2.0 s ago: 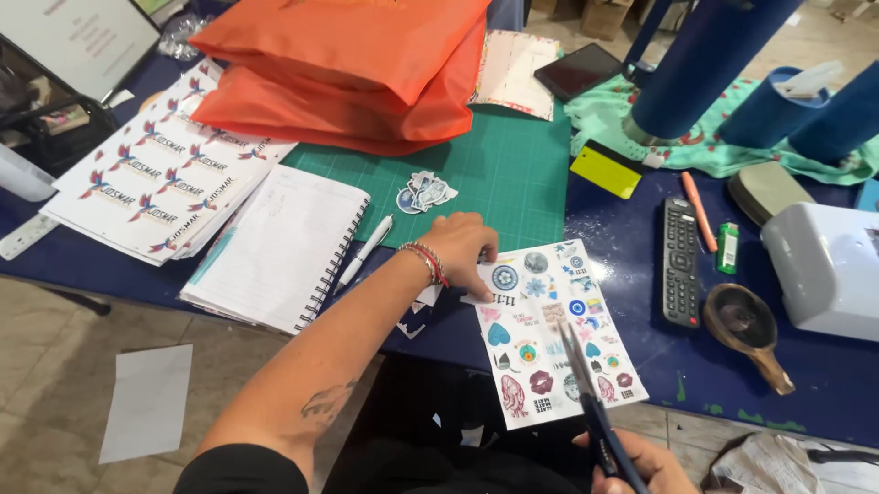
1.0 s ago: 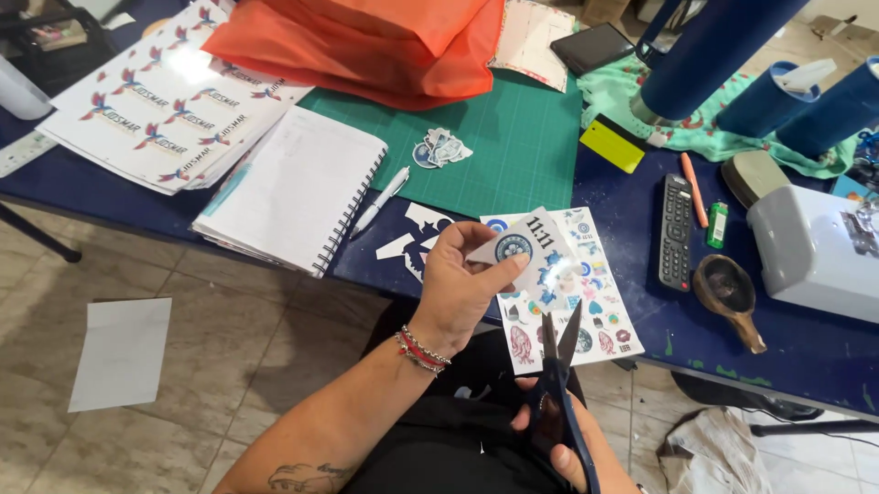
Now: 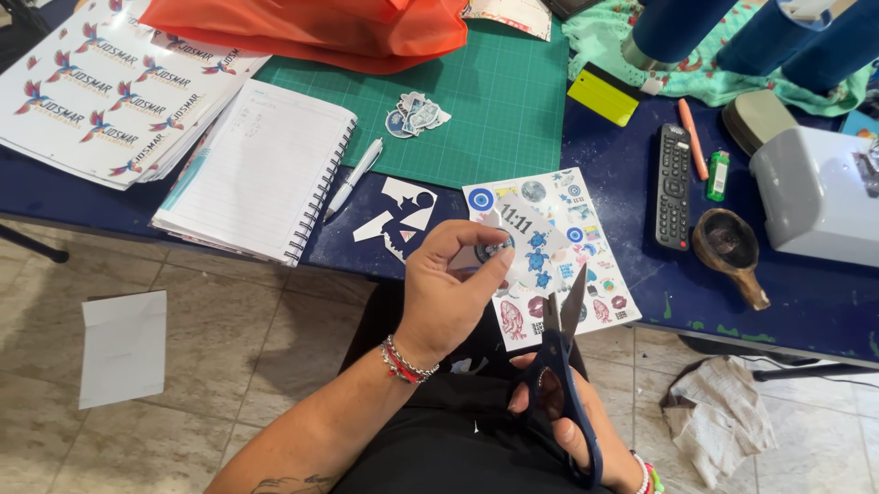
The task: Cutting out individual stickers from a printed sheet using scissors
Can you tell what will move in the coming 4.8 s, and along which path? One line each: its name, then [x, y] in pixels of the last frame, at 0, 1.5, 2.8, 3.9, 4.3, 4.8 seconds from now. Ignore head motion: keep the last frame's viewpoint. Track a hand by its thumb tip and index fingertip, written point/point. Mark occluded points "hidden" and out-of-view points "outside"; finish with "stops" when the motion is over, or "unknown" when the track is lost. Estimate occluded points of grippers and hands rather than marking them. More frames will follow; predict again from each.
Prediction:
dark blue scissors: [556, 349] [574, 352] [578, 342] [566, 350] [574, 347] [583, 343]
sticker sheet piece with blue turtles: [522, 244] [536, 266] [541, 283] [532, 269] [537, 279] [546, 291]
left hand: [508, 254]/[504, 241] [539, 285]/[534, 267] [554, 303]/[541, 282] [536, 291]/[535, 266] [546, 300]/[538, 275] [559, 316]/[545, 291]
right hand: [564, 426]/[515, 362] [589, 426]/[528, 361] [579, 413]/[534, 355] [563, 418]/[531, 374] [567, 416]/[536, 371] [576, 417]/[539, 359]

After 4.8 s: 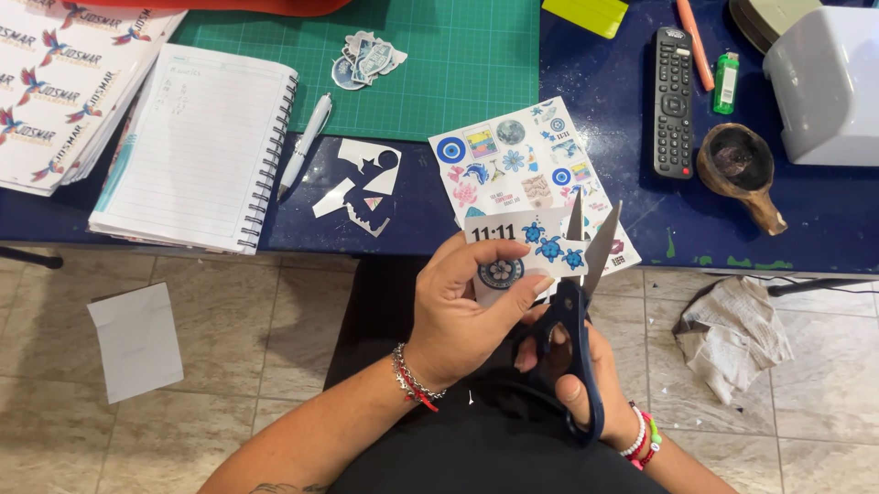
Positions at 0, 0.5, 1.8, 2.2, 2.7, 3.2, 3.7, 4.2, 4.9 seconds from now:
dark blue scissors: [571, 302] [570, 299] [536, 324] [523, 334] [519, 326] [531, 320] [518, 332] [528, 317] [550, 311]
sticker sheet piece with blue turtles: [522, 251] [520, 250] [487, 219] [483, 227] [477, 235] [476, 235] [481, 235] [480, 240] [497, 249]
left hand: [539, 278]/[521, 252] [537, 278]/[520, 252] [480, 234]/[472, 176] [479, 238]/[481, 182] [476, 248]/[473, 194] [478, 247]/[460, 194] [476, 250]/[481, 195] [479, 252]/[465, 204] [493, 263]/[467, 220]
right hand: [566, 387]/[527, 322] [565, 383]/[529, 320] [538, 411]/[510, 356] [530, 418]/[503, 365] [527, 413]/[497, 359] [533, 404]/[503, 349] [524, 412]/[502, 370] [531, 403]/[498, 342] [546, 394]/[514, 333]

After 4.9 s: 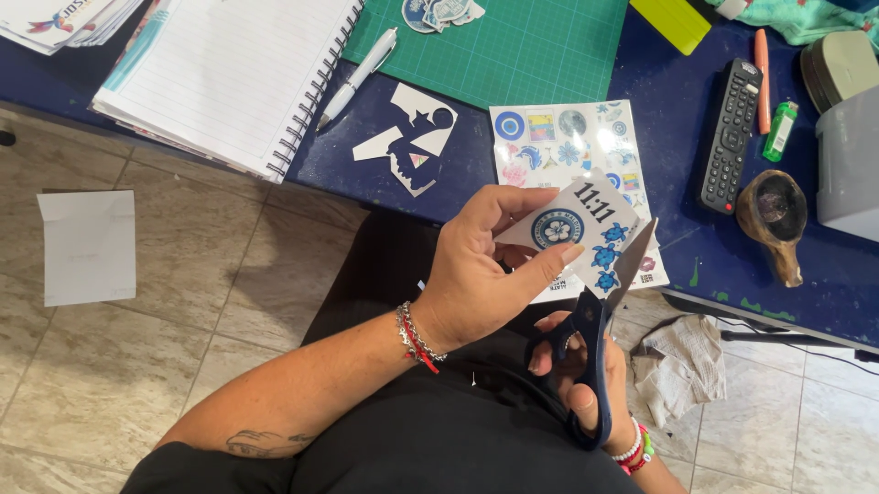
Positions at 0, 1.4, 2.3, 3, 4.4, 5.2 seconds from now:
dark blue scissors: [593, 313] [608, 328] [623, 327] [608, 319] [572, 322] [600, 326]
sticker sheet piece with blue turtles: [577, 239] [582, 279] [611, 286] [584, 261] [569, 236] [587, 259]
left hand: [570, 252]/[550, 201] [579, 258]/[563, 237] [595, 295]/[579, 244] [582, 277]/[582, 220] [561, 234]/[548, 188] [577, 269]/[566, 240]
right hand: [582, 395]/[541, 326] [593, 405]/[557, 332] [593, 389]/[568, 354] [590, 399]/[559, 331] [572, 406]/[538, 366] [591, 400]/[551, 326]

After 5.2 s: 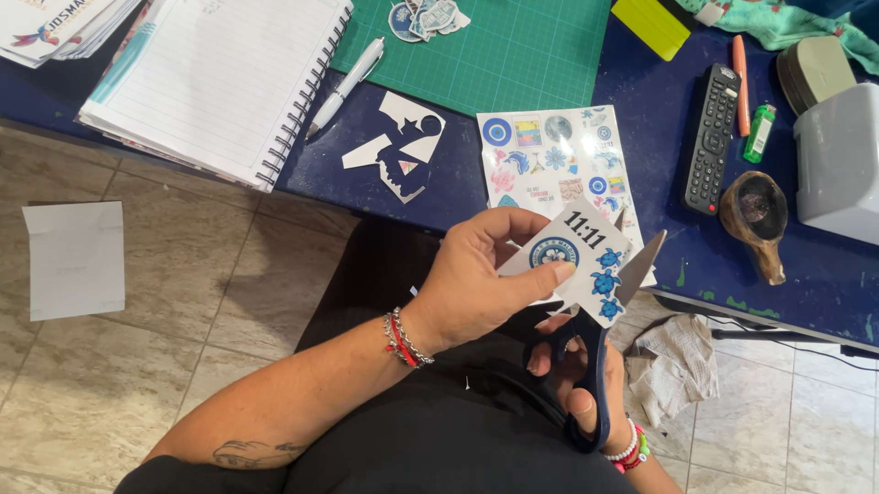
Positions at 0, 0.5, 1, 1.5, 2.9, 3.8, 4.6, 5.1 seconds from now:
sticker sheet piece with blue turtles: [575, 261] [580, 264] [575, 259] [574, 272] [585, 279] [572, 281] [555, 248] [556, 237]
left hand: [566, 271]/[555, 243] [569, 278]/[555, 248] [564, 271]/[552, 244] [566, 284]/[554, 262] [574, 293]/[559, 277] [562, 289]/[546, 278] [549, 254]/[534, 221] [547, 257]/[505, 191]

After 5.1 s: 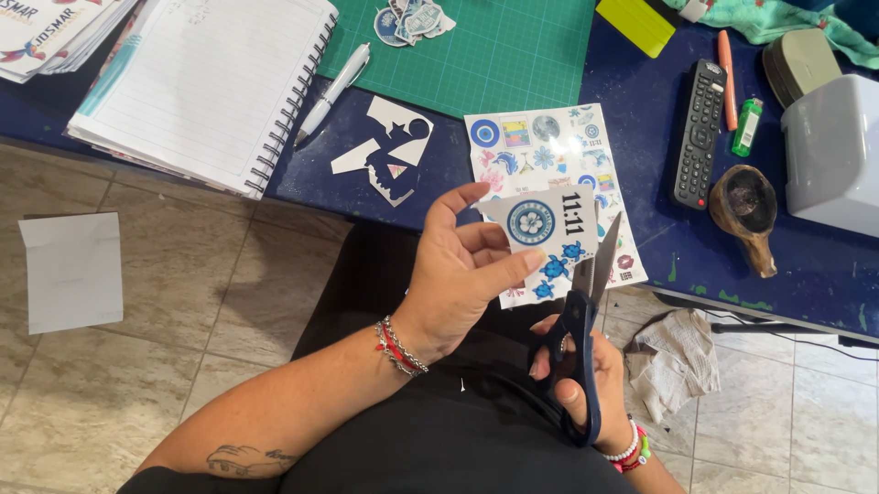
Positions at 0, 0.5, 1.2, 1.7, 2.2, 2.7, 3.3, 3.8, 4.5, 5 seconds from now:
dark blue scissors: [581, 310] [568, 318] [553, 320] [547, 327] [557, 321] [558, 320] [576, 315] [574, 318] [565, 322] [561, 327]
sticker sheet piece with blue turtles: [544, 239] [549, 212] [547, 227] [542, 229] [544, 225] [547, 233] [561, 235] [565, 229] [555, 240] [545, 256]
left hand: [535, 259]/[492, 194] [519, 228]/[522, 212] [522, 257]/[531, 215] [515, 254]/[539, 218] [523, 256]/[537, 223] [528, 265]/[543, 232] [548, 271]/[549, 239] [539, 258]/[528, 220] [545, 271]/[520, 207] [533, 283]/[519, 196]
right hand: [565, 388]/[541, 336] [555, 395]/[530, 344] [555, 401]/[516, 340] [552, 404]/[515, 352] [557, 398]/[521, 345] [561, 398]/[518, 340] [574, 397]/[530, 336] [571, 399]/[534, 341] [563, 399]/[524, 339] [569, 406]/[529, 351]

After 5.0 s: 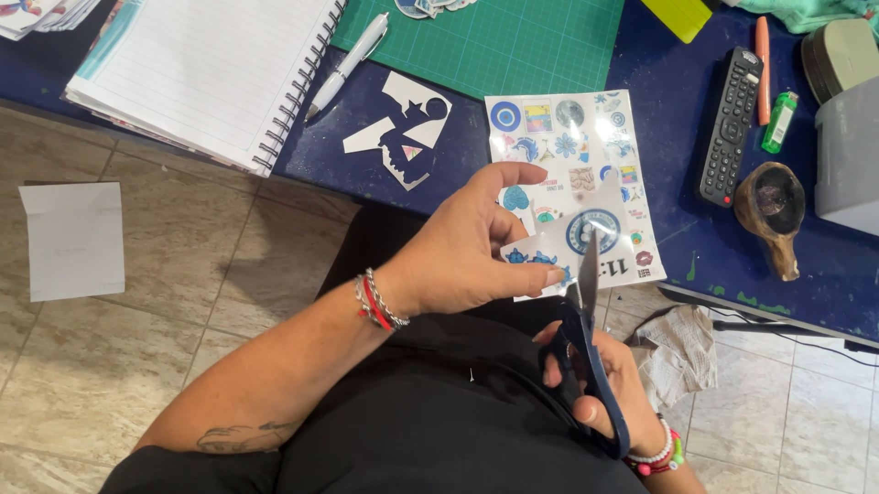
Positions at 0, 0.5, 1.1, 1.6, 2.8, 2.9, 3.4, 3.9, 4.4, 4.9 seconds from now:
dark blue scissors: [578, 324] [585, 327] [600, 273] [589, 252] [583, 300] [584, 306] [587, 325] [586, 317] [581, 321] [586, 311]
sticker sheet piece with blue turtles: [569, 250] [561, 256] [562, 202] [573, 166] [569, 214] [572, 224] [581, 244] [581, 249] [579, 243] [580, 241]
sticker offcut with 11:11 and round emblem: hidden hidden [621, 199] [626, 149] hidden hidden hidden hidden hidden hidden
left hand: [554, 278]/[543, 185] [544, 280]/[553, 184] [573, 221]/[576, 140] [582, 179]/[562, 161] [580, 230]/[548, 239] [582, 239]/[541, 246] [588, 264]/[563, 272] [588, 269]/[555, 276] [580, 272]/[558, 250] [586, 261]/[556, 257]
right hand: [586, 408]/[541, 346] [597, 406]/[559, 359] [606, 337]/[578, 305] [566, 306]/[559, 282] [580, 396]/[531, 300] [582, 404]/[532, 304] [586, 429]/[529, 313] [582, 419]/[535, 324] [580, 419]/[532, 324] [583, 406]/[537, 320]

